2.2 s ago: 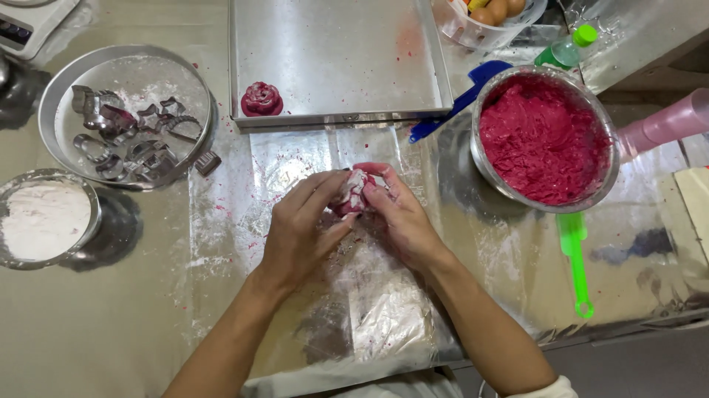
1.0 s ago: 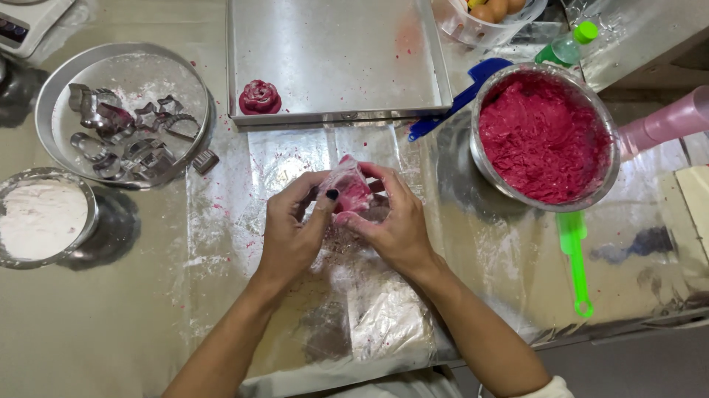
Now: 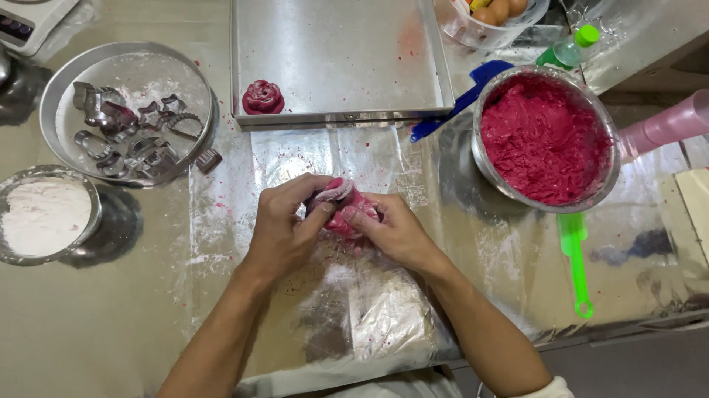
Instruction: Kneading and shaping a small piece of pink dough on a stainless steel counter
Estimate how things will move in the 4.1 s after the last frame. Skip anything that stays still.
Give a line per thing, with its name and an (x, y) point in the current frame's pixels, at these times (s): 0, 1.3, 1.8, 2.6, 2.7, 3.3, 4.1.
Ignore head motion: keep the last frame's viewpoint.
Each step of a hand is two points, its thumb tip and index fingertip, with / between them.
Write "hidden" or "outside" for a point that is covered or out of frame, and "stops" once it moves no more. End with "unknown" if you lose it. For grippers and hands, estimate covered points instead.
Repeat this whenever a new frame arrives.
small piece of pink dough: (347, 208) (352, 196) (353, 189) (354, 200) (355, 199) (354, 195) (364, 188)
left hand: (335, 200)/(344, 185) (333, 194)/(341, 182) (344, 203)/(340, 162) (345, 219)/(354, 183) (351, 214)/(352, 185) (333, 211)/(350, 182) (355, 209)/(342, 180)
right hand: (340, 213)/(341, 225) (345, 209)/(338, 208) (359, 189)/(355, 212) (360, 185)/(353, 216) (362, 185)/(350, 214) (355, 188)/(355, 212) (358, 189)/(345, 188)

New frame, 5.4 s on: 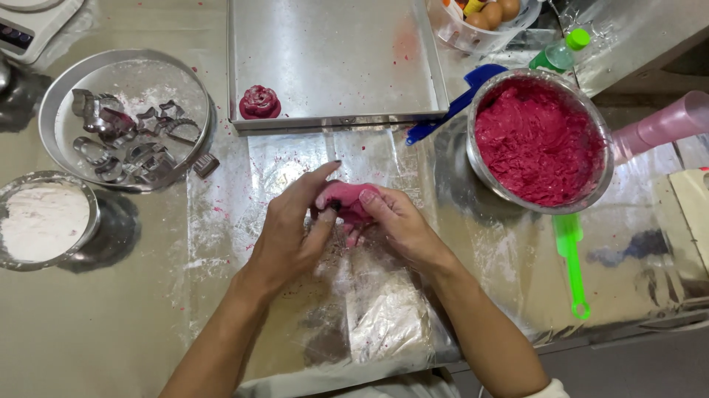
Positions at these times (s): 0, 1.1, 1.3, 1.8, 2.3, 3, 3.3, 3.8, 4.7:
small piece of pink dough: (348, 201) (358, 197) (350, 199) (350, 199) (347, 200) (355, 205) (358, 194) (344, 178) (347, 203)
left hand: (324, 204)/(338, 165) (349, 209)/(346, 184) (340, 210)/(342, 184) (333, 211)/(354, 181) (319, 206)/(347, 174) (344, 203)/(353, 197) (349, 226)/(352, 179) (325, 205)/(331, 169) (332, 204)/(339, 185)
right hand: (359, 186)/(340, 204) (355, 189)/(344, 208) (368, 198)/(326, 200) (341, 222)/(329, 211) (345, 212)/(337, 209) (338, 234)/(343, 189) (358, 194)/(361, 188) (334, 228)/(354, 162) (354, 207)/(348, 184)

